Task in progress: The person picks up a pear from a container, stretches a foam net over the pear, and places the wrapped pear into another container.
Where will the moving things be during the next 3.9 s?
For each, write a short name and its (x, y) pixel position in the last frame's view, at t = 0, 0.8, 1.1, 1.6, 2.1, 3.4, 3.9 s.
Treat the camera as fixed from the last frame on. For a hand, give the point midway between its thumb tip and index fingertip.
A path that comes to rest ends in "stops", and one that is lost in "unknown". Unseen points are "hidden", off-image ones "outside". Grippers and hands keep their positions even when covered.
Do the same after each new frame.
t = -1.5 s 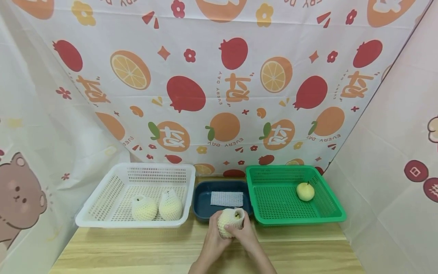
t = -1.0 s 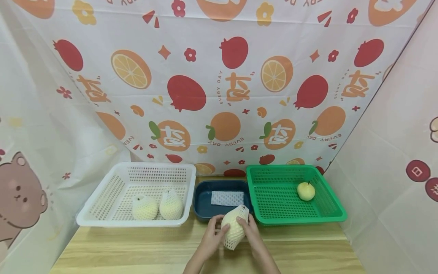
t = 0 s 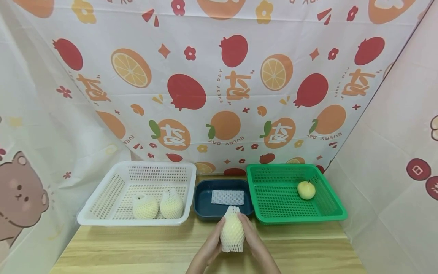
pear wrapped in white foam net: (233, 230) (233, 221) (235, 221) (231, 220) (228, 220) (231, 222) (223, 225)
left hand: (216, 218) (210, 218) (212, 219) (210, 218) (211, 218) (209, 220) (204, 215)
right hand: (228, 214) (226, 215) (228, 215) (226, 214) (226, 213) (225, 217) (216, 217)

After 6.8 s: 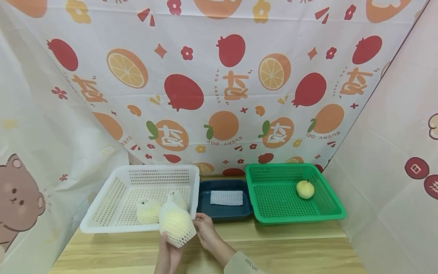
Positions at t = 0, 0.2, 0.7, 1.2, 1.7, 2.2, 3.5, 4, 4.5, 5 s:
pear wrapped in white foam net: (176, 223) (168, 219) (141, 220) (113, 208) (118, 204) (126, 206) (129, 209) (126, 211) stops
left hand: (156, 223) (146, 221) (120, 218) (94, 205) (102, 204) (111, 206) (117, 204) (142, 196) (204, 215) (240, 218)
right hand: (179, 219) (179, 220) (178, 219) (178, 220) (178, 220) (178, 220) (179, 219) (191, 215) (238, 199) (265, 201)

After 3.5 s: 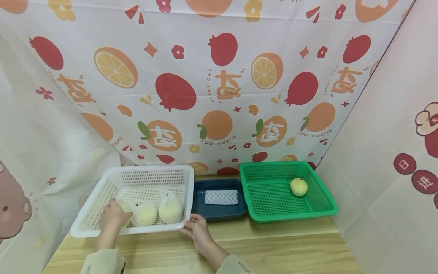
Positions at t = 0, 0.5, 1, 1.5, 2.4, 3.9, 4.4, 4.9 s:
left hand: (108, 208) (135, 198) (199, 216) (235, 217) (243, 211) stops
right hand: (173, 221) (186, 216) (233, 199) (260, 199) (270, 198) (286, 185) stops

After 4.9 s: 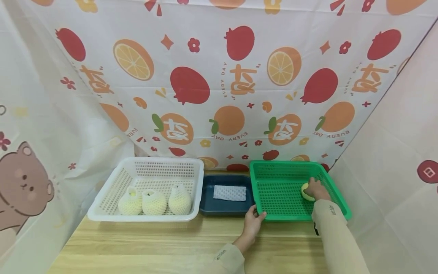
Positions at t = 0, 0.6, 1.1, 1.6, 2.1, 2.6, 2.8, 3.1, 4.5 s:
bare yellow pear: (309, 191) (306, 201) (299, 203) (289, 196) (282, 195) (276, 200) (275, 203) (272, 206) (237, 211)
left hand: (251, 209) (251, 209) (251, 210) (251, 210) (249, 208) (263, 205) (262, 204) (261, 205) (225, 209)
right hand: (298, 187) (290, 200) (285, 201) (274, 193) (269, 191) (262, 193) (260, 195) (259, 199) (228, 214)

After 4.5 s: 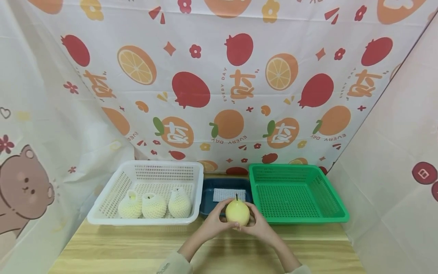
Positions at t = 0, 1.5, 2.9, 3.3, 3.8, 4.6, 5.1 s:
bare yellow pear: (237, 213) (225, 245) (230, 244) stops
left hand: (225, 211) (213, 246) (217, 243) (200, 221) (195, 212) (204, 215) (202, 213)
right hand: (229, 215) (215, 247) (220, 244) (229, 239) (227, 223) (217, 202) (221, 200)

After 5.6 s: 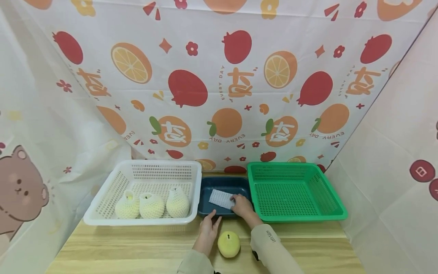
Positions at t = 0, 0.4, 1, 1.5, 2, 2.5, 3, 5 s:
white foam net sleeve: (223, 199) (224, 199) (223, 199) (225, 198) (227, 192) (225, 192) (226, 206) (232, 234)
right hand: (219, 205) (221, 200) (222, 203) (224, 202) (224, 197) (221, 199) (219, 215) (226, 218)

